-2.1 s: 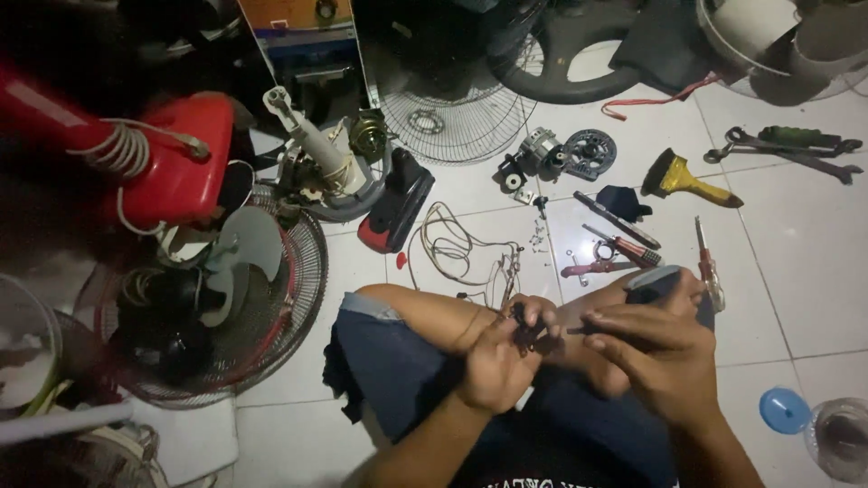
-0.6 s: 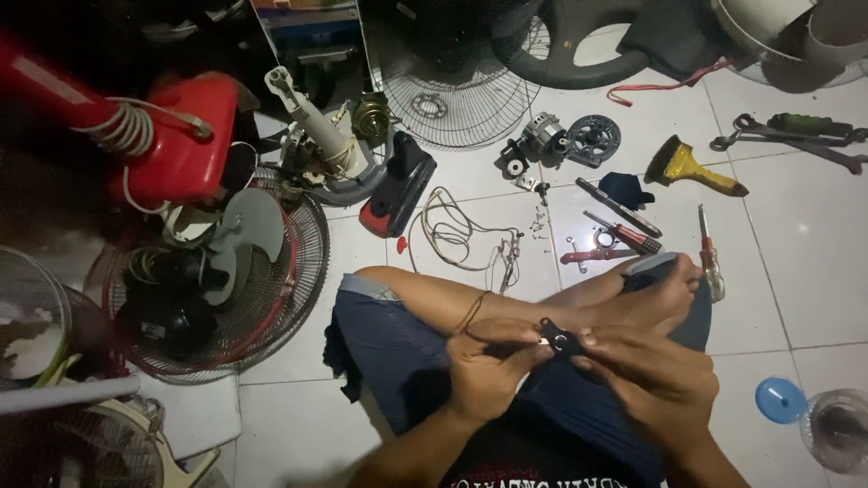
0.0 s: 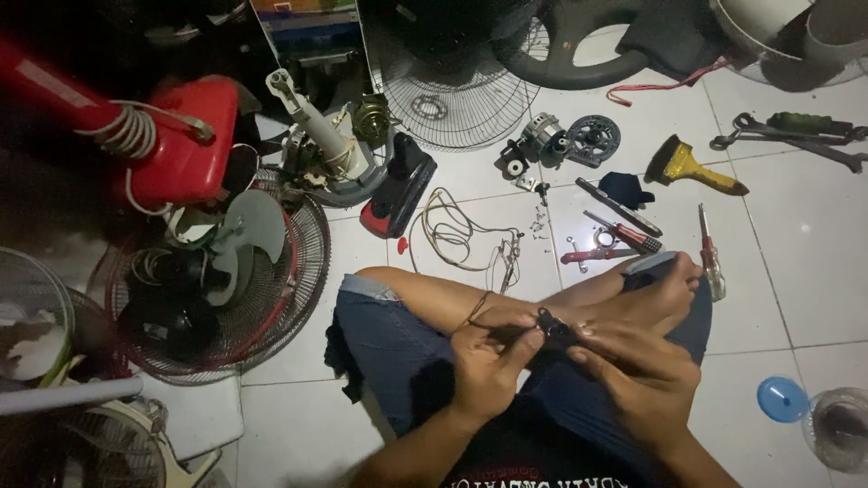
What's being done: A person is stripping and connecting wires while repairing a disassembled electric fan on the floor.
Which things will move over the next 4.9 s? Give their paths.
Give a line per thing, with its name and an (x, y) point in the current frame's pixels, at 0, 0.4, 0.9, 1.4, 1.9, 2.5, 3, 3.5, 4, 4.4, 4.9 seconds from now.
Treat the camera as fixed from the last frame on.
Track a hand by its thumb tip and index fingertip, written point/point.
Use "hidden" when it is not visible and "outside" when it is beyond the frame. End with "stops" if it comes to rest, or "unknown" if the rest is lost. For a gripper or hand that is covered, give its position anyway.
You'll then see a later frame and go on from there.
small black plastic component with a thin wire: (555, 331) (552, 330) (562, 325) (560, 338) (552, 340) (552, 341) (557, 347) (560, 352) (551, 347) (549, 347) (553, 339)
left hand: (538, 340)/(530, 321) (534, 338)/(518, 312) (533, 352)/(522, 338) (533, 354)/(536, 339) (538, 350)/(537, 334) (535, 350)/(540, 336) (535, 353)/(542, 338) (534, 359)/(545, 351) (539, 356)/(546, 352) (542, 349)/(525, 326) (543, 344)/(537, 330)
right hand: (577, 359)/(585, 335) (577, 370)/(580, 345) (588, 345)/(588, 318) (582, 326)/(569, 336) (576, 345)/(585, 317) (574, 345)/(581, 321) (580, 356)/(582, 326) (579, 368)/(573, 336) (573, 379)/(565, 353) (581, 366)/(570, 340) (578, 363)/(568, 339)

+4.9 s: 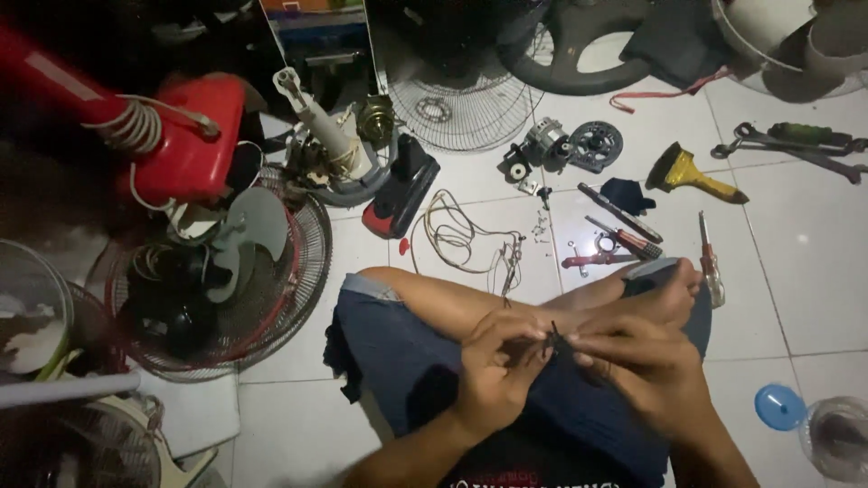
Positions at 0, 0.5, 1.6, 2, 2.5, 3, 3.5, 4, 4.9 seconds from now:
left hand: (548, 350)/(542, 336) (549, 359)/(547, 316) (550, 362)/(551, 346) (549, 362)/(550, 340) (555, 365)/(558, 346) (554, 362)/(556, 340) (555, 362)/(554, 344) (556, 363)/(554, 342) (561, 373)/(559, 346)
right hand: (582, 370)/(572, 346) (578, 371)/(575, 342) (586, 370)/(583, 345) (584, 375)/(582, 354) (578, 373)/(577, 359) (581, 369)/(584, 350) (578, 370)/(580, 353) (589, 378)/(590, 340) (583, 374)/(578, 354)

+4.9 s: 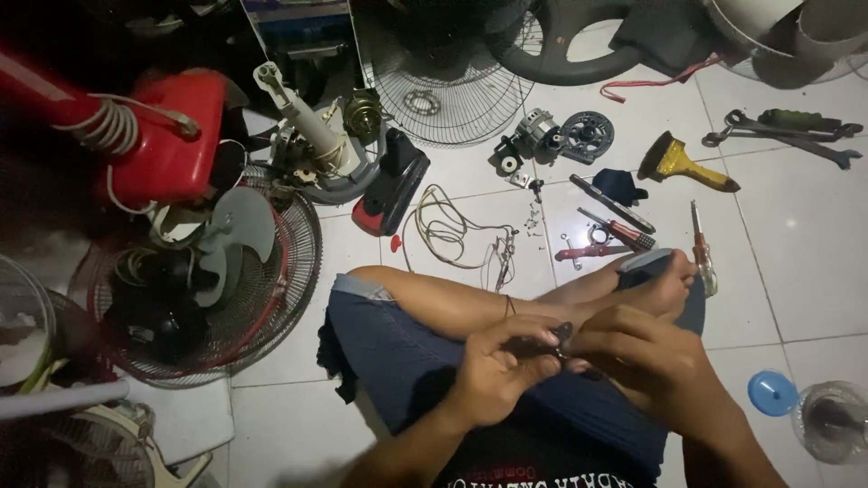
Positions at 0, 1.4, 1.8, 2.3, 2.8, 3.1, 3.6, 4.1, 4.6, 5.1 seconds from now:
small black plastic component with a thin wire: (562, 343) (579, 297) (598, 297) (608, 302) (586, 291) (586, 287) (582, 293) (577, 299) (572, 310) (578, 318)
left hand: (554, 369)/(552, 341) (578, 327)/(554, 292) (574, 326)/(574, 288) (572, 322)/(584, 295) (570, 314)/(552, 275) (579, 318)/(567, 276) (570, 323)/(557, 284) (566, 311)/(573, 267) (560, 321)/(575, 286) (560, 328)/(582, 291)
right hand: (577, 370)/(572, 349) (594, 340)/(593, 291) (615, 321)/(612, 273) (616, 329)/(616, 288) (594, 336)/(603, 292) (608, 318)/(614, 289) (609, 315)/(612, 284) (587, 337)/(594, 284) (589, 341)/(588, 311) (617, 340)/(589, 314)

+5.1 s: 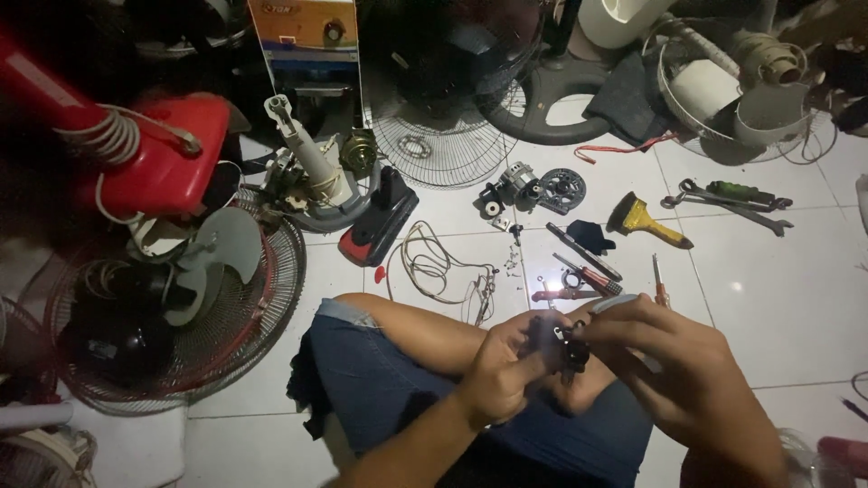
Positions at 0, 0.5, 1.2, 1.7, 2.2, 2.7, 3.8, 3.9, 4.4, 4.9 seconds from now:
small black plastic component with a thin wire: (568, 347) (567, 346) (567, 346) (561, 347) (564, 353) (563, 353) (551, 349) stops
left hand: (553, 356)/(571, 324) (557, 356)/(564, 327) (547, 361)/(551, 322) (541, 365)/(540, 318) (546, 368)/(538, 323) (539, 373)/(537, 328) (556, 383)/(528, 344) (556, 382)/(529, 343) (545, 355)/(532, 342) (546, 355)/(530, 346)
right hand: (603, 367)/(579, 343) (576, 390)/(585, 335) (567, 374)/(589, 326) (573, 378)/(592, 348) (569, 387)/(586, 348) (581, 383)/(590, 341) (541, 394)/(571, 350) (544, 396)/(569, 352) (548, 394)/(567, 346) (564, 381)/(571, 347)

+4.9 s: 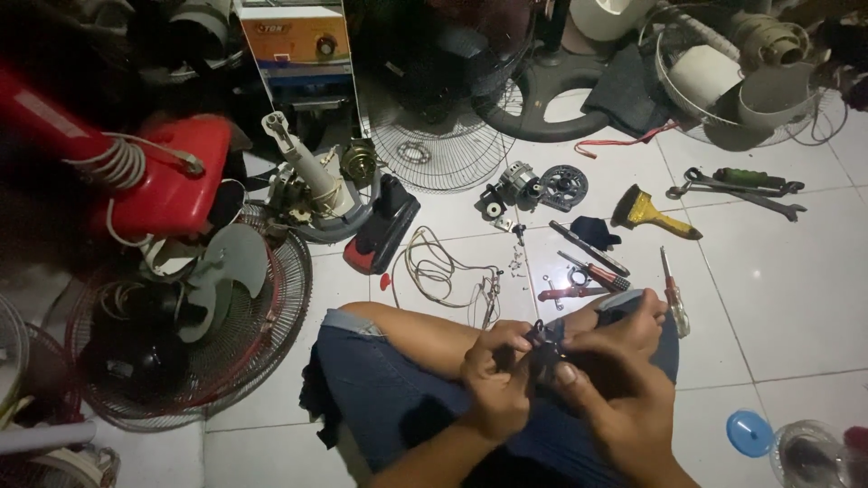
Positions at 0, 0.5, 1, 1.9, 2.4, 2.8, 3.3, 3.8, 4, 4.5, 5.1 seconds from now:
small black plastic component with a thin wire: (545, 350) (552, 342) (557, 337) (573, 339) (574, 332) (573, 333) (549, 308) (512, 270) (508, 269) stops
left hand: (542, 355)/(524, 347) (547, 356)/(529, 346) (548, 356)/(546, 324) (564, 382)/(569, 394) (557, 367)/(561, 369) (564, 362)/(564, 365) (549, 320)/(551, 299) (507, 280)/(508, 269) (504, 279)/(505, 271) stops
right hand: (562, 381)/(568, 346) (559, 372)/(573, 347) (569, 366)/(586, 343) (575, 359)/(588, 334) (580, 353)/(595, 331) (587, 354)/(591, 331) (562, 326)/(571, 310) (513, 279)/(519, 267) (511, 273)/(514, 265) stops

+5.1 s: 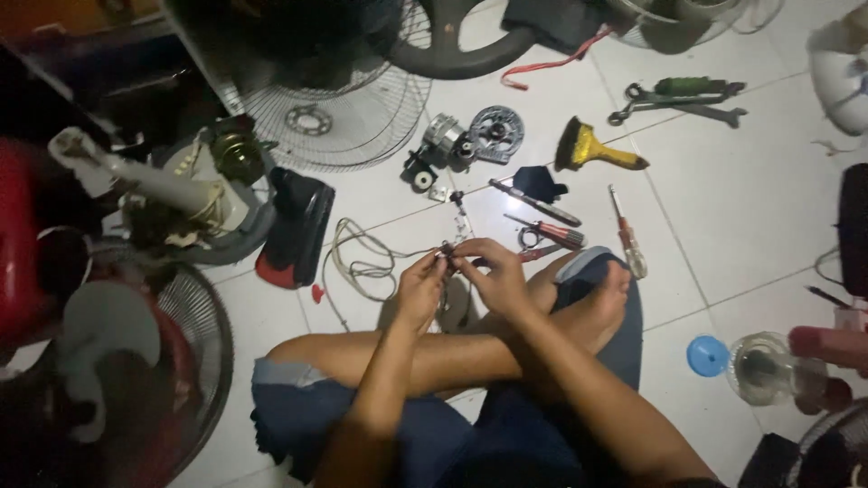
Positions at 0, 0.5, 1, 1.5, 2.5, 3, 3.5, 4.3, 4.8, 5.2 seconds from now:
small black plastic component with a thin wire: (449, 256) (446, 263) (447, 265) (447, 269) (453, 266) (454, 264) (451, 264) (392, 268) (393, 270) (399, 276)
left hand: (443, 262)/(445, 249) (441, 264)/(442, 251) (444, 270)/(445, 255) (444, 268)/(445, 254) (449, 273)/(445, 265) (451, 274)/(444, 264) (449, 270)/(442, 261) (388, 265)/(390, 260) (387, 269)/(393, 263) (398, 271)/(401, 274)
right hand: (454, 261)/(454, 254) (452, 267)/(453, 260) (454, 265)/(454, 265) (455, 269)/(455, 267) (456, 269)/(460, 256) (452, 274)/(456, 259) (457, 266)/(457, 259) (429, 294)/(430, 291) (436, 315)/(434, 316) (437, 305)/(438, 311)

